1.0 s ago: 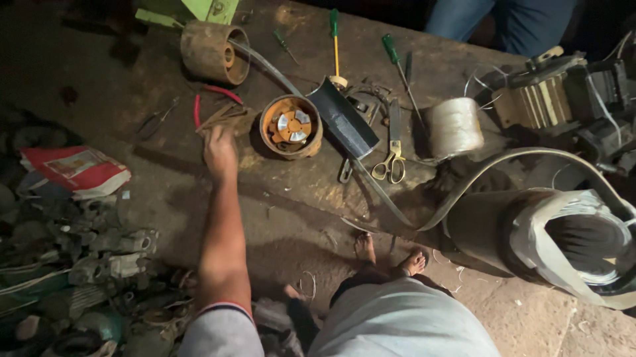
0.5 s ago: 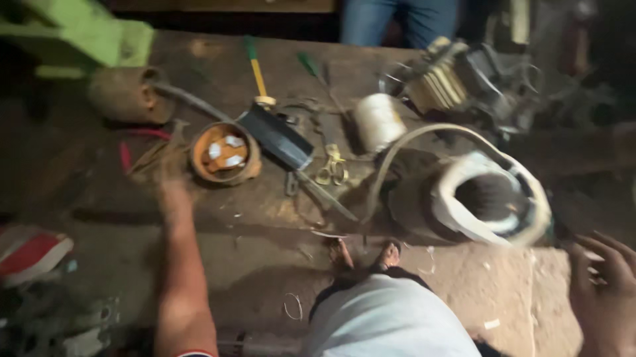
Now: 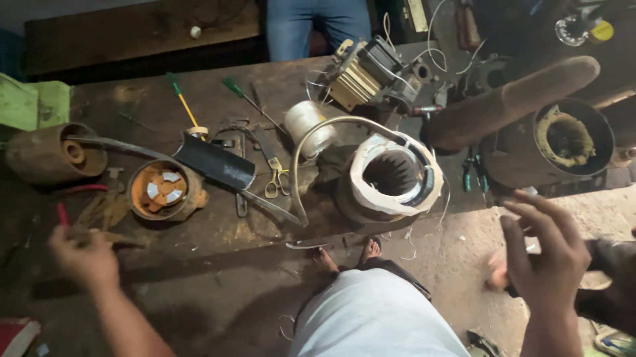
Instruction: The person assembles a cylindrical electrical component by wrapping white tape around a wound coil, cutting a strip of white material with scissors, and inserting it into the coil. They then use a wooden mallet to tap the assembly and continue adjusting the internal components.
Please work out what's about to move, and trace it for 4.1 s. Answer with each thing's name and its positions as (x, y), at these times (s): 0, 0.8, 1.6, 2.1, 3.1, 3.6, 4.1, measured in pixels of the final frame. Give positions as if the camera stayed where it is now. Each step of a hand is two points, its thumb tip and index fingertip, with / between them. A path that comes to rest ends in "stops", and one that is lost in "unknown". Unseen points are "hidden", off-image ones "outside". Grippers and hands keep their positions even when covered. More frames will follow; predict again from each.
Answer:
thin flat wooden stick: (111, 239) (384, 236) (375, 218) hidden hidden (89, 208) (90, 210)
left hand: (94, 229)/(64, 222) (337, 235)/(318, 192) (361, 217)/(344, 165) (372, 219)/(350, 166) (214, 220)/(206, 216) (118, 221)/(85, 210) (126, 225)/(117, 216)
right hand: (503, 216)/(508, 206) (433, 235)/(430, 226) (395, 222)/(379, 202) (392, 230)/(379, 193) (387, 204)/(458, 171) (401, 203)/(468, 180) (405, 208)/(470, 189)

